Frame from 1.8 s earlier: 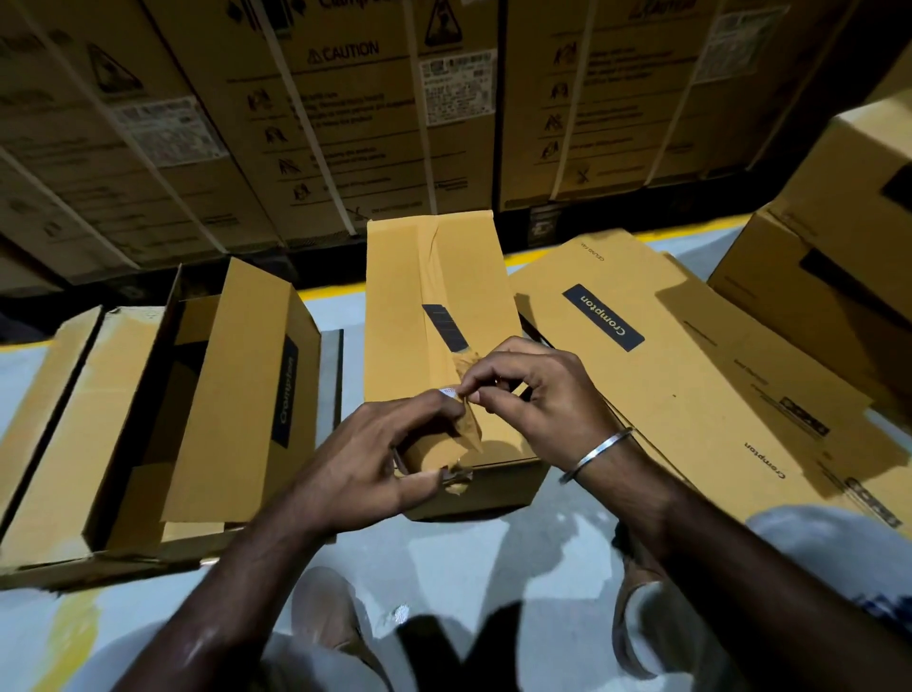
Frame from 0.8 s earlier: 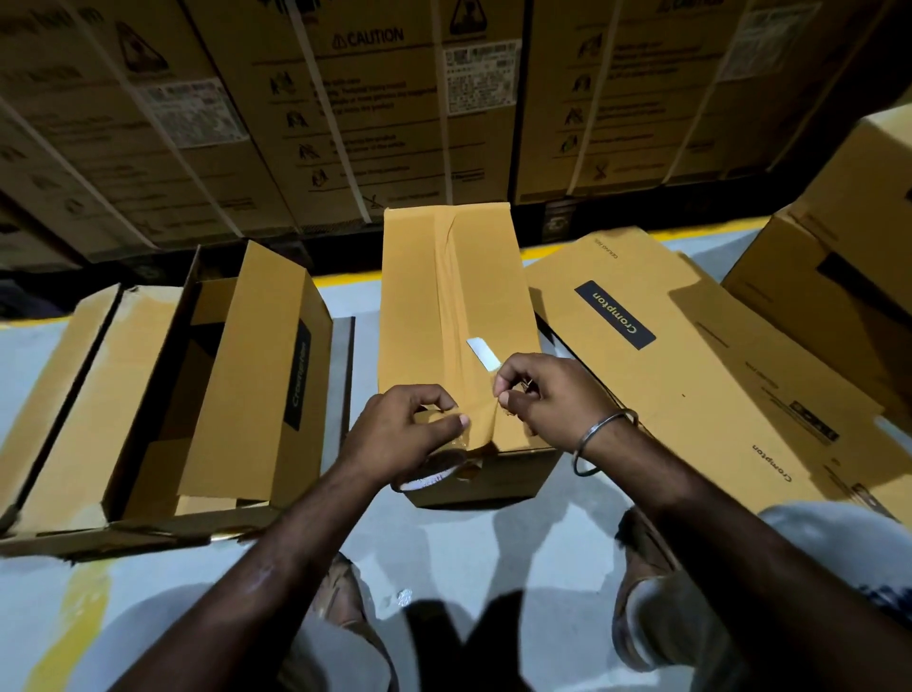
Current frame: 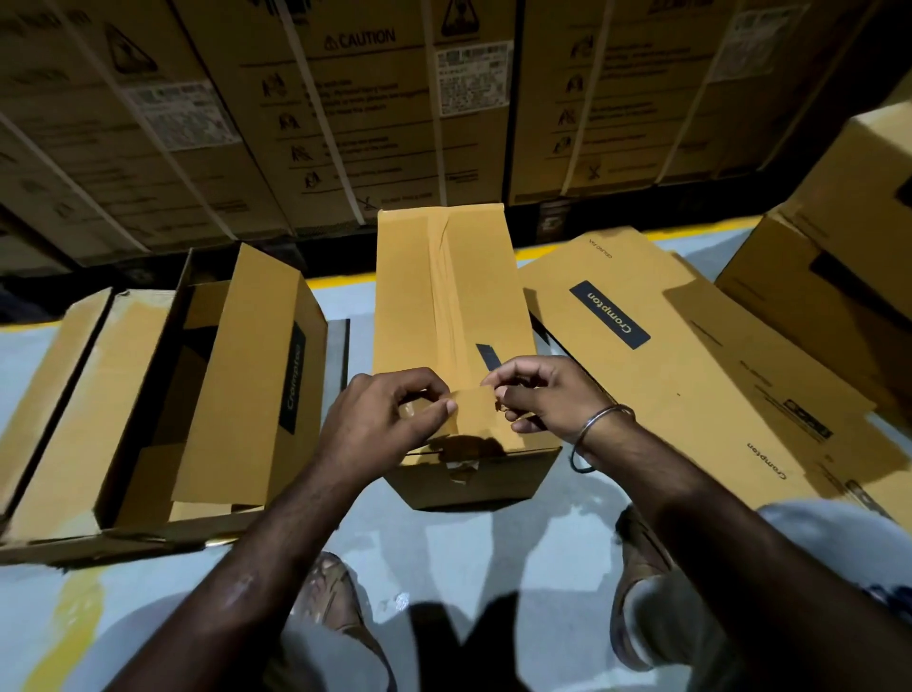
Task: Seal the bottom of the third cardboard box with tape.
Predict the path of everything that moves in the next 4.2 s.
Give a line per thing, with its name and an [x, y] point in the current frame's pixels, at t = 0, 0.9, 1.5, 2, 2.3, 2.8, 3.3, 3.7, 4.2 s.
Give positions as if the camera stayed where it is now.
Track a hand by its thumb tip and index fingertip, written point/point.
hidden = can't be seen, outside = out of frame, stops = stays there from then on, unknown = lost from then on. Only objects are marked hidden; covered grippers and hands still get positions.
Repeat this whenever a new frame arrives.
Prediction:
roll of brown packing tape: [425, 435] [418, 455] [273, 491] [265, 482] [267, 476] [262, 487] [264, 488] [263, 480] [259, 459]
cutter blade with taped handle: [492, 362] [480, 386] [684, 410] [622, 410] [571, 447] [573, 367] [355, 474] [324, 461] [339, 477]
left hand: [451, 399]/[447, 401] [463, 427]/[458, 395] [316, 497]/[320, 462] [298, 471]/[300, 469] [310, 466]/[311, 465] [303, 469]/[302, 461] [302, 459]/[294, 469] [299, 449]/[294, 459] [272, 421]/[268, 423]
right hand: [501, 391]/[489, 387] [482, 413]/[499, 428] [673, 429]/[690, 440] [624, 429]/[640, 421] [561, 467]/[580, 467] [573, 399]/[561, 388] [350, 511]/[357, 460] [321, 484]/[324, 464] [344, 500]/[340, 486]

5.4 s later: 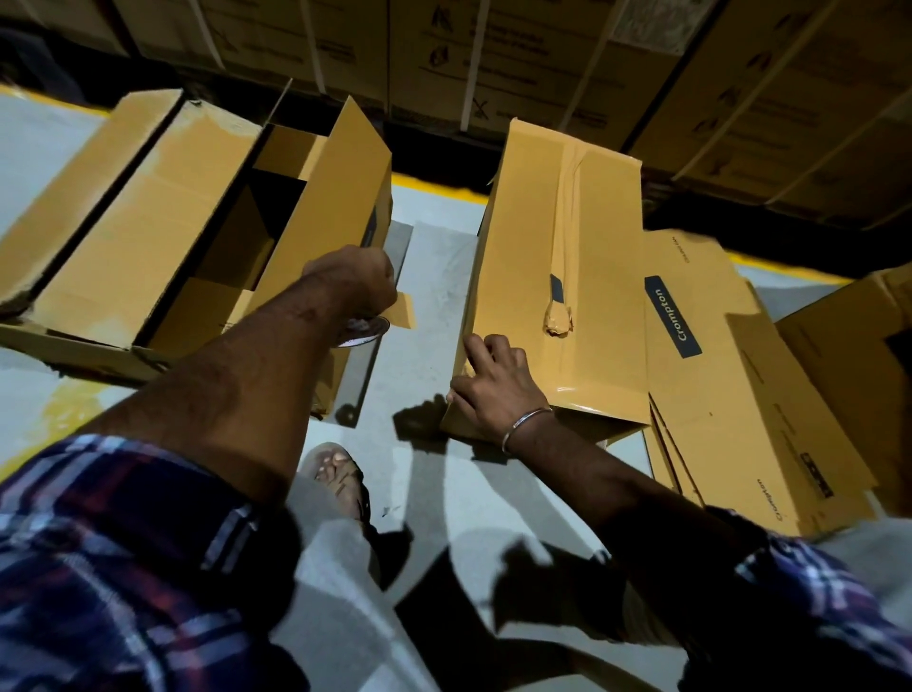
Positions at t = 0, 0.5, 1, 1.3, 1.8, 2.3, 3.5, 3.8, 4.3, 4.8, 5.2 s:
roll of brown packing tape: [361, 324] [365, 325] [366, 326] [365, 325] [378, 324] [392, 328] [448, 338] [464, 346] [455, 340] [453, 333] [462, 316]
left hand: [387, 289]/[375, 297] [389, 289]/[378, 298] [392, 292]/[381, 299] [389, 291]/[377, 299] [403, 290]/[389, 297] [414, 298]/[400, 307] [458, 305]/[452, 314] [467, 307]/[461, 317] [456, 299]/[447, 311] [459, 297]/[451, 305] [471, 288]/[461, 294]
right hand: [453, 395]/[466, 392] [472, 370]/[481, 357] [447, 394]/[476, 364] [473, 386]/[479, 362] [508, 391]/[524, 383] [526, 398]/[524, 390] [621, 415]/[648, 410] [639, 447]/[662, 435] [643, 427]/[656, 376] [655, 398]/[663, 372] [554, 306]/[568, 320]

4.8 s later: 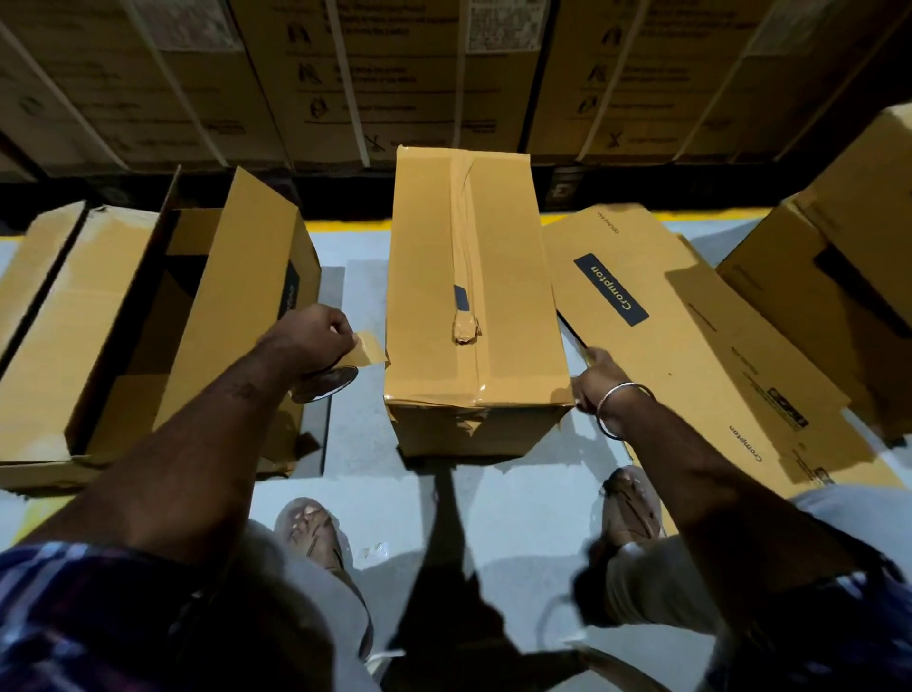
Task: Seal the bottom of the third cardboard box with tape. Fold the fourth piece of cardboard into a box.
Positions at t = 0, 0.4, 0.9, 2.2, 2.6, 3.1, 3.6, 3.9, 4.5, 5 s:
brown Crompton cardboard box: [473, 300] [473, 300] [473, 300] [473, 300] [473, 300] [473, 300] [473, 300] [471, 303] [455, 286] [514, 316]
roll of brown packing tape: [325, 377] [320, 361] [264, 344] outside outside hidden hidden hidden hidden hidden
cutter blade with taped handle: [463, 315] [460, 311] [444, 298] hidden hidden hidden hidden hidden hidden hidden
left hand: [355, 334]/[348, 345] [359, 324]/[350, 332] [329, 284]/[322, 291] outside outside outside [287, 506]/[279, 473] [441, 378]/[390, 363] [415, 360]/[381, 377] [416, 426]/[436, 430]
right hand: [580, 380]/[586, 351] [450, 319]/[472, 327] [443, 327]/[453, 318] outside outside outside [451, 421]/[444, 432] [572, 388]/[585, 398] [537, 335]/[557, 323] [457, 341]/[469, 287]

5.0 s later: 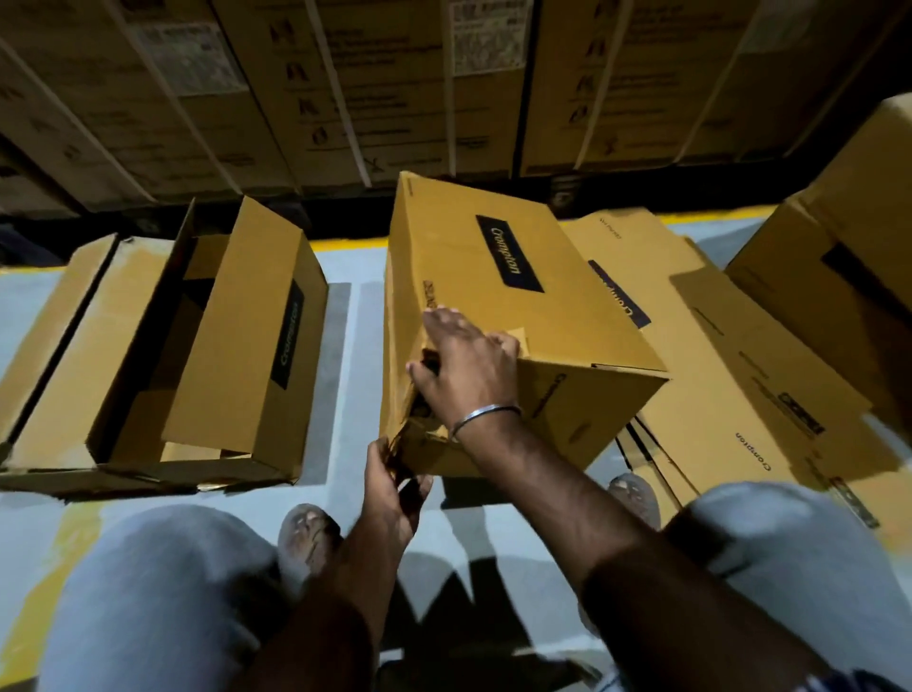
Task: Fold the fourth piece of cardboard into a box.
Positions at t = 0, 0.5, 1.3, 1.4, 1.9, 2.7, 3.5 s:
brown Crompton cardboard box: [506, 325] [471, 337] [494, 322] [478, 338] [452, 345] [453, 351] [460, 344]
left hand: [393, 436]/[413, 440] [381, 458]/[407, 460] [325, 419]/[330, 419] [314, 362]/[322, 359] [397, 412]/[400, 389] [342, 435]/[369, 393] [386, 424]/[384, 388]
right hand: [413, 356]/[425, 305] [610, 279]/[616, 306] [446, 375]/[454, 389] [423, 432]/[432, 442] [470, 510]/[456, 479] [515, 449]/[528, 436] [487, 435]/[479, 419]

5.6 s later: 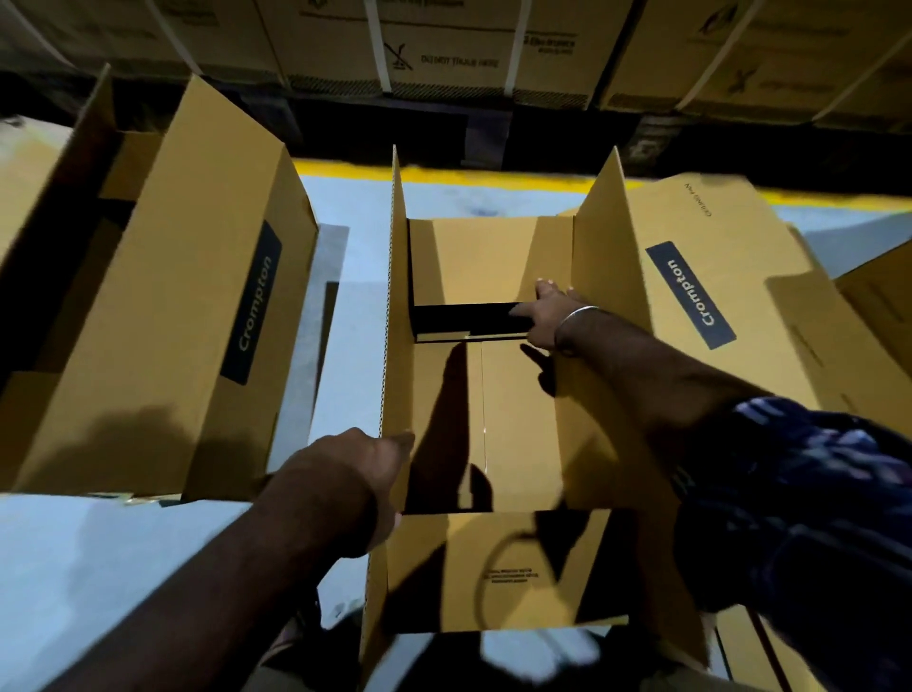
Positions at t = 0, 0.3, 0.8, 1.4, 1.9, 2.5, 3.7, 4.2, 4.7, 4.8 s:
brown Crompton cardboard box: [506, 407] [507, 408] [511, 393] [519, 406] [500, 400] [499, 406] outside outside outside outside
left hand: [392, 500]/[398, 441] [383, 507]/[386, 459] [395, 542]/[437, 433] [407, 568]/[443, 454] [430, 564]/[473, 448] [504, 531]/[406, 441] outside outside outside outside
right hand: [539, 335]/[513, 308] [500, 375]/[502, 371] [491, 560]/[484, 521] [667, 395]/[677, 348] [523, 488]/[541, 431] [543, 504]/[601, 476] outside outside outside outside

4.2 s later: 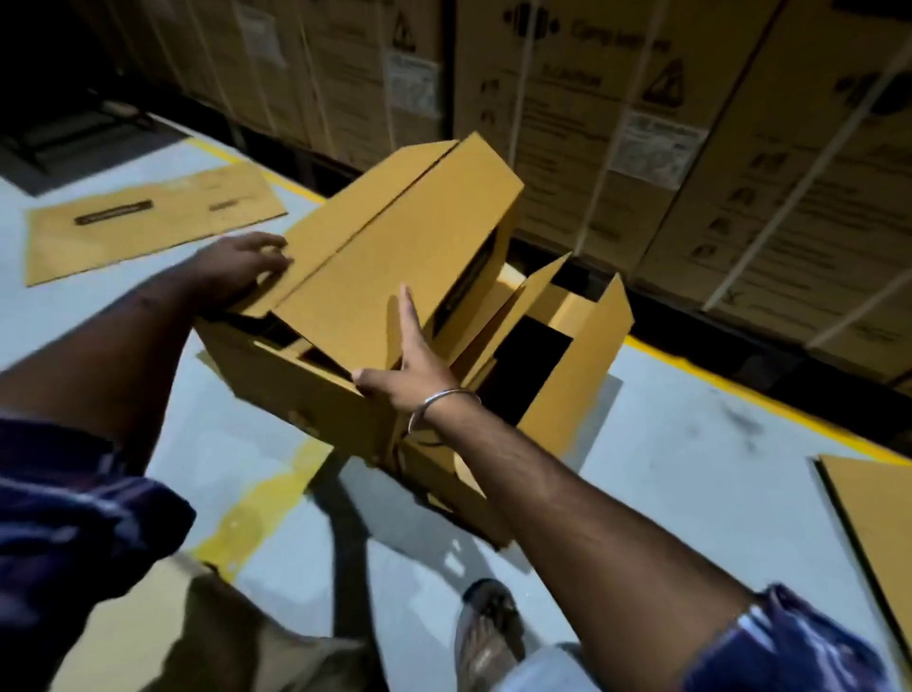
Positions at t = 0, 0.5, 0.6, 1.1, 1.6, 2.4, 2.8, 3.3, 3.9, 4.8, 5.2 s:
brown Crompton cardboard box: [363, 293] [385, 313] [389, 315] [400, 292] [410, 276] [478, 290] stops
flattened Crompton cardboard carton: [876, 542] [876, 542] [876, 542] [876, 542] [876, 542] [876, 542] outside outside outside outside outside
left hand: [291, 261]/[287, 245] [293, 288]/[251, 300] [293, 302]/[229, 326] [350, 308]/[311, 283] [450, 348]/[399, 304] outside outside outside outside outside outside
right hand: [348, 380]/[399, 296] [364, 406]/[386, 350] [365, 407]/[387, 350] [384, 415]/[397, 369] [544, 427]/[538, 420] outside outside outside outside outside outside

